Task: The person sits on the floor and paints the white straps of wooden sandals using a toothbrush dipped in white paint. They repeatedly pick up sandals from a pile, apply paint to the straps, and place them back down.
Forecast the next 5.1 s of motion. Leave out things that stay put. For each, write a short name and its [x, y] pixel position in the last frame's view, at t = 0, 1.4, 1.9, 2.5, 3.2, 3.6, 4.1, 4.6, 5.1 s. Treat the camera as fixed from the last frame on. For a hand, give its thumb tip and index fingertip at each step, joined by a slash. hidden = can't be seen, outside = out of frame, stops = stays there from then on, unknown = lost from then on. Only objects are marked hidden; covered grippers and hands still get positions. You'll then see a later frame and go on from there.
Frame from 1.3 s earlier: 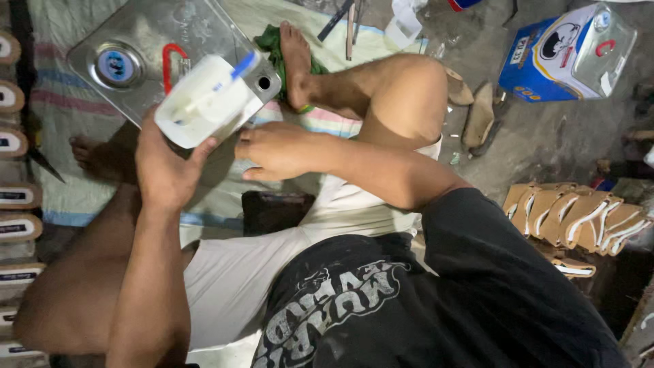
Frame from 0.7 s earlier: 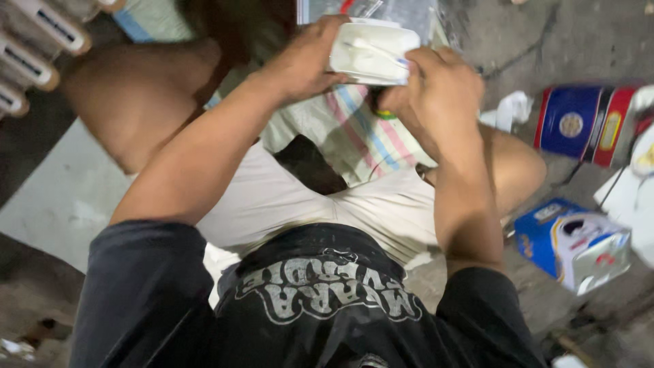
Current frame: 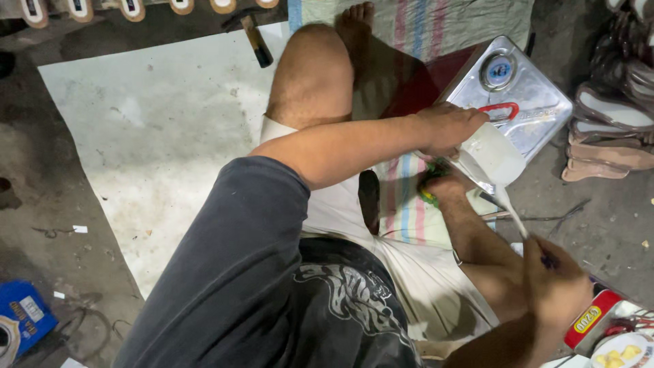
white plastic tub: [490, 155] [501, 166] [528, 138] [533, 166] stops
white and blue toothbrush: [519, 225] [530, 207] [549, 198] [543, 207] [537, 209] [550, 188] [560, 168] [545, 186] [550, 239]
tan sandal with white straps: hidden hidden hidden outside outside [448, 173] [450, 239] [437, 242] [473, 217]
left hand: [455, 159]/[489, 121] [469, 169]/[515, 130] [492, 133]/[540, 71] outside outside [450, 197]/[454, 126] [439, 238]/[454, 231] [432, 208]/[441, 205] [462, 259]/[474, 191]
right hand: [536, 243]/[543, 244] [518, 196]/[524, 194] [557, 211]/[561, 201] [577, 229]/[587, 216] [575, 228]/[571, 212] [556, 200]/[565, 182] [564, 195]/[570, 187] [555, 199]/[560, 190] [567, 262]/[573, 252]

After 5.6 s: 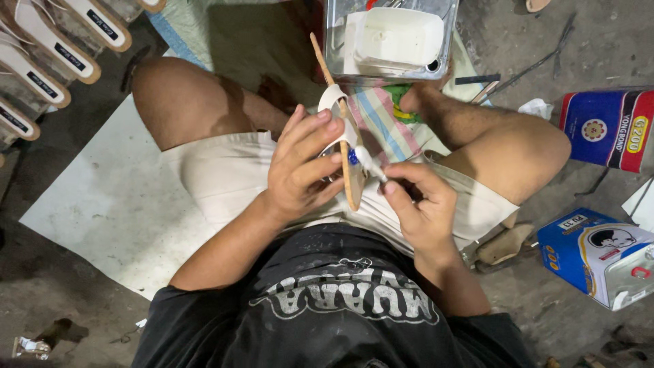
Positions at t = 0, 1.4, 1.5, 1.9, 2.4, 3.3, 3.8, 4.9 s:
white and blue toothbrush: [378, 172] [402, 187] [410, 167] [403, 174] [399, 174] [381, 169] [415, 44] [389, 177]
tan sandal with white straps: [339, 123] [365, 175] [366, 183] [354, 183] [347, 196] [334, 175] [338, 193] [352, 186]
left hand: [356, 174]/[337, 153] [368, 225]/[354, 151] [367, 236]/[358, 163] [345, 218]/[356, 141] [333, 184]/[351, 118] [290, 133]/[331, 95] [317, 159]/[347, 145] [334, 198]/[327, 114]
right hand: [388, 187]/[391, 173] [408, 189]/[414, 177] [413, 176]/[420, 163] [406, 177]/[414, 166] [406, 177]/[413, 166] [398, 173]/[400, 161] [421, 45]/[428, 37] [396, 180]/[400, 170]

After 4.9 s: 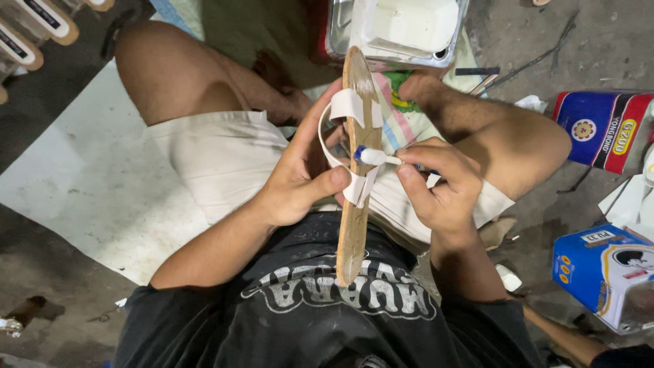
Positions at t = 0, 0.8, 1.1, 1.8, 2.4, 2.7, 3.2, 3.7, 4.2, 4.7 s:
white and blue toothbrush: [394, 160] [395, 164] [390, 187] [394, 197] [485, 148] [458, 53] [451, 83] [377, 158] [385, 187] [390, 187]
tan sandal with white straps: [358, 166] [349, 154] [328, 134] [327, 122] [373, 113] [352, 94] [328, 138] [346, 155] [344, 133] [353, 136]
left hand: [341, 177]/[334, 88] [338, 163]/[311, 82] [322, 146]/[277, 70] [312, 119]/[272, 57] [359, 138]/[360, 92] [358, 144]/[327, 76] [348, 141]/[312, 123] [356, 148]/[337, 149] [349, 129]/[337, 121] [352, 146]/[343, 110]
right hand: [401, 163]/[406, 154] [405, 170]/[408, 157] [397, 188]/[400, 178] [401, 196]/[406, 187] [423, 145]/[441, 146] [448, 45]/[455, 25] [467, 89]/[467, 81] [387, 170]/[389, 159] [391, 193]/[393, 182] [397, 190]/[400, 180]

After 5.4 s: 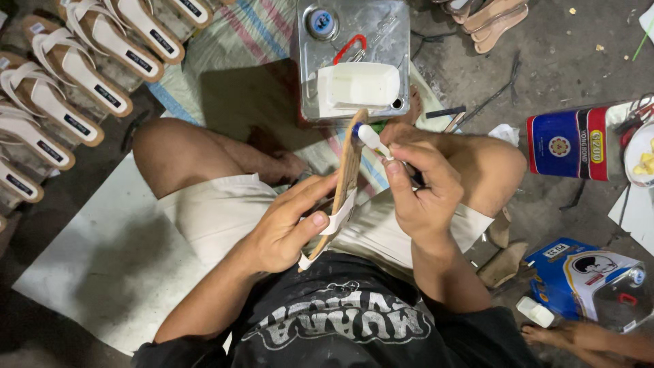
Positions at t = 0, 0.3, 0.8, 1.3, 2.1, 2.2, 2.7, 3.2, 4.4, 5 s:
white and blue toothbrush: [386, 152] [383, 161] [376, 181] [364, 197] [350, 215] [369, 163] [392, 87] [360, 192] [360, 210] [415, 152]
tan sandal with white straps: [339, 190] [336, 196] [327, 194] [320, 186] [283, 157] [292, 159] [293, 157] [309, 159] [315, 169] [282, 150]
left hand: [324, 219]/[339, 173] [322, 219]/[341, 169] [314, 211]/[334, 163] [304, 200]/[322, 151] [264, 159]/[282, 150] [278, 166]/[291, 160] [281, 167]/[297, 169] [301, 182]/[318, 182] [304, 181]/[324, 182] [279, 174]/[286, 139]
right hand: [391, 161]/[396, 149] [390, 166]/[394, 157] [386, 181]/[388, 173] [375, 190]/[375, 185] [361, 209]/[360, 200] [381, 167]/[383, 158] [394, 90]/[393, 85] [370, 198]/[370, 189] [363, 207]/[366, 199] [402, 184]/[383, 174]

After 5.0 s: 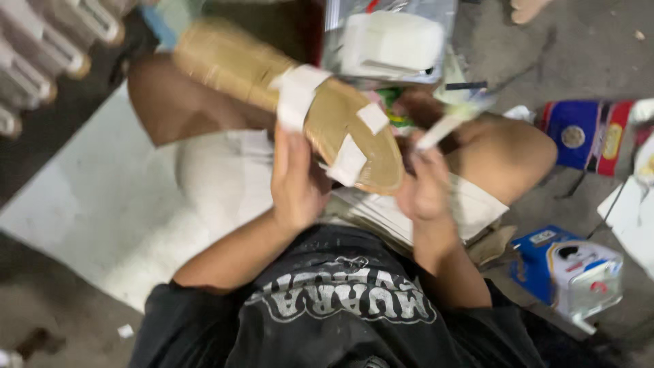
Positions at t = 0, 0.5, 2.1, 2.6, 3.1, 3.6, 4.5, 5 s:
white and blue toothbrush: [447, 125] [482, 49] [590, 90] [593, 86] [518, 76] [461, 133] [367, 226] [374, 233]
tan sandal with white straps: [298, 104] [386, 160] hidden hidden hidden hidden hidden hidden
tan sandal with white straps: hidden hidden hidden hidden outside [304, 268] [327, 214] [316, 209]
left hand: [297, 133]/[306, 92] [338, 123]/[342, 86] unknown
right hand: [425, 158]/[405, 145] [452, 94]/[431, 94] [532, 92]/[554, 100] [533, 89]/[553, 101] [504, 100]/[511, 92] [402, 93]/[399, 85] [377, 238]/[378, 227] [383, 238]/[386, 231]

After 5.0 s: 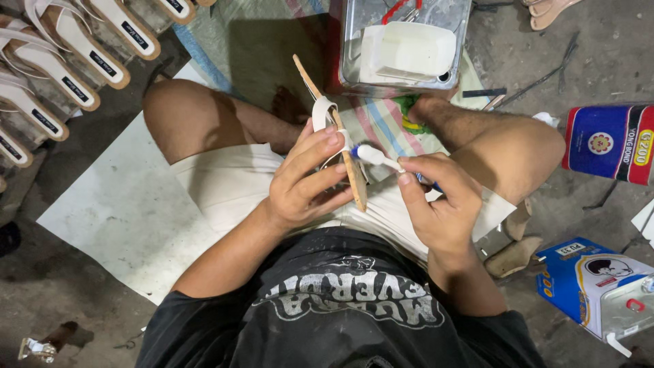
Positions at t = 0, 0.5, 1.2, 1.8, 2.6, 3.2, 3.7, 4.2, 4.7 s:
white and blue toothbrush: [393, 166] [386, 185] [397, 175] [401, 175] [407, 145] [427, 42] [427, 138] [389, 177] [385, 199]
tan sandal with white straps: [333, 135] [350, 150] [360, 177] [363, 205] [353, 215] [338, 206] [339, 186] [353, 192] [335, 172]
left hand: [362, 188]/[343, 166] [365, 195]/[339, 152] [361, 229]/[350, 140] [351, 196]/[362, 122] [329, 194]/[355, 138] [317, 227]/[340, 138] [321, 198]/[315, 110] [345, 204]/[330, 115] [325, 177]/[296, 103]
right hand: [402, 173]/[406, 161] [394, 187]/[398, 176] [402, 179]/[407, 167] [409, 176]/[415, 166] [410, 161]/[413, 152] [441, 49]/[441, 41] [431, 139]/[436, 126] [396, 178]/[400, 169] [397, 194]/[399, 187]

